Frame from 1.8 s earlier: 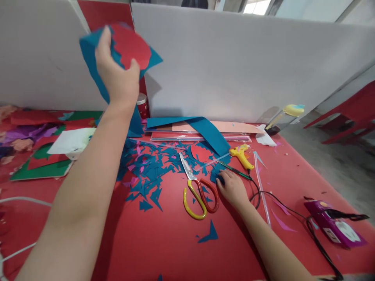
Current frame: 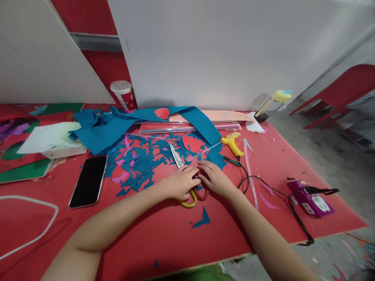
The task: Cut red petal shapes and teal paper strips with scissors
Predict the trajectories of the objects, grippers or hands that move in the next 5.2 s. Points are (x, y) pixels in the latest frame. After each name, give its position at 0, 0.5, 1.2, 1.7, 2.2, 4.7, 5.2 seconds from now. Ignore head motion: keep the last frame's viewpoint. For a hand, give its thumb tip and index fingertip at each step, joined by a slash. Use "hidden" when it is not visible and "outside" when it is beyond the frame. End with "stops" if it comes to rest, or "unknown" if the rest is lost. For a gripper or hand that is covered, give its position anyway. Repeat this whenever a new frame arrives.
scissors with red and yellow handles: (186, 178) (185, 185) (214, 163) (212, 165) (216, 162) (160, 142) (160, 142)
pile of teal paper scraps: (139, 162) (139, 162) (139, 162) (136, 161) (122, 156) (119, 162) (119, 162)
left hand: (190, 193)/(198, 185) (194, 183)/(196, 182) (210, 261)/(227, 235) (179, 168)/(180, 154) (157, 158)/(158, 149) (212, 251)/(225, 265) (188, 174)/(191, 160)
right hand: (200, 175)/(196, 169) (199, 181)/(191, 175) (219, 179)/(207, 166) (217, 178)/(205, 168) (225, 176)/(214, 162) (198, 137)/(199, 135) (193, 137)/(193, 134)

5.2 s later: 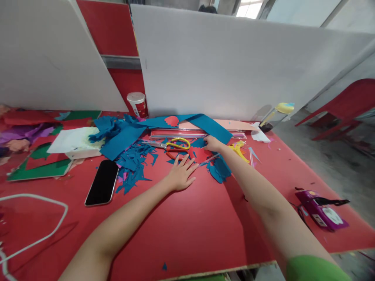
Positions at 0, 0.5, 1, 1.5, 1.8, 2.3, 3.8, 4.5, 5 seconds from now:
teal paper petal: hidden hidden hidden (191, 165) (181, 170) (182, 175) (191, 158) (181, 173) (181, 180)
teal paper petal: (199, 143) (200, 141) (214, 126) (195, 156) (197, 157) (187, 167) (198, 153) (181, 170) (192, 157)
left hand: (195, 178)/(198, 165) (196, 178)/(198, 165) (196, 171)/(198, 163) (189, 161)/(190, 158) (179, 169)/(181, 162) (178, 170)/(178, 167) (178, 166)/(179, 164) (163, 159)/(165, 158) (191, 196)/(189, 185)
right hand: (200, 144)/(200, 141) (197, 152)/(196, 149) (217, 128)/(215, 124) (197, 156)/(198, 153) (201, 157)/(198, 157) (192, 166)/(193, 169) (202, 154)/(206, 159) (184, 171)/(190, 175) (199, 157)/(200, 162)

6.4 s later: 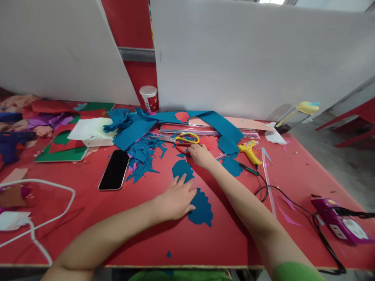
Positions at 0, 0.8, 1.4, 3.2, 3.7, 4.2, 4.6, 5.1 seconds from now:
scissors with red and yellow handles: (180, 141) (185, 131) (180, 139) (182, 144) stops
left hand: (195, 208)/(197, 189) (203, 161)/(199, 148) (169, 149)/(162, 151) (179, 153)/(177, 145) stops
right hand: (194, 153)/(189, 154) (195, 133)/(190, 134) (196, 147)/(190, 149) (181, 119)/(182, 116) (179, 119)/(180, 116) unknown

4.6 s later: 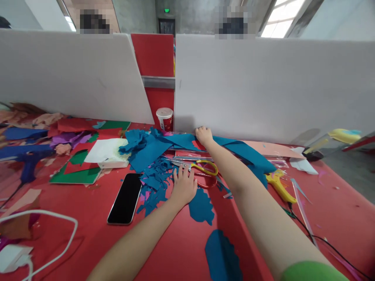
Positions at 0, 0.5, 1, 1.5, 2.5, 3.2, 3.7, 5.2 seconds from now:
thin silver wire: hidden hidden hidden hidden (240, 122) (222, 152) (209, 151) (238, 221)

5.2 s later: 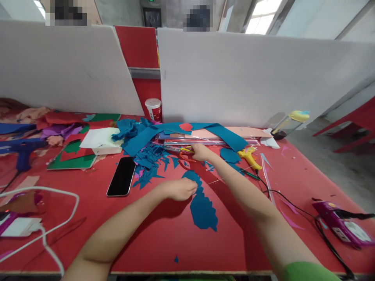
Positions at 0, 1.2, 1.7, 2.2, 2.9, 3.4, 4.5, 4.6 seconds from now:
scissors with red and yellow handles: (182, 151) (213, 147) (216, 169) (197, 165) (217, 143) (216, 146) (217, 166) (217, 166)
pile of teal paper scraps: (148, 162) (154, 159) (155, 159) (156, 159) (153, 159) stops
teal paper petal: (193, 181) (193, 181) (193, 181) (190, 173) stops
thin silver wire: (213, 182) (183, 151) (180, 149) (177, 148) (188, 157) (193, 160) (183, 167) (182, 167)
left hand: (195, 189)/(192, 197) (158, 161)/(162, 165) unknown
right hand: (189, 154)/(189, 152) (211, 159)/(213, 156) (211, 177)/(208, 177) (194, 180)/(195, 180) (201, 148)/(209, 150) (196, 152)/(207, 153) (220, 167)/(211, 174) (219, 167)/(212, 174)

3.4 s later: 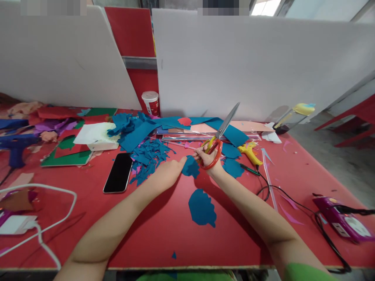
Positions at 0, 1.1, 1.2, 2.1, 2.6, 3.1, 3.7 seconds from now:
scissors with red and yellow handles: (216, 141) (216, 162) (216, 162) (218, 164) (217, 172) (218, 184) (211, 180)
thin silver wire: (191, 156) (181, 163) (181, 162) (181, 164) (181, 163) (178, 164) (178, 166)
left hand: (176, 170)/(184, 161) (164, 175)/(170, 168) stops
right hand: (195, 148)/(206, 149) (220, 163)/(210, 170) (219, 163)/(211, 170) (214, 165)/(215, 175) (213, 167)/(214, 175) (215, 180)/(223, 200) (206, 172)/(208, 194)

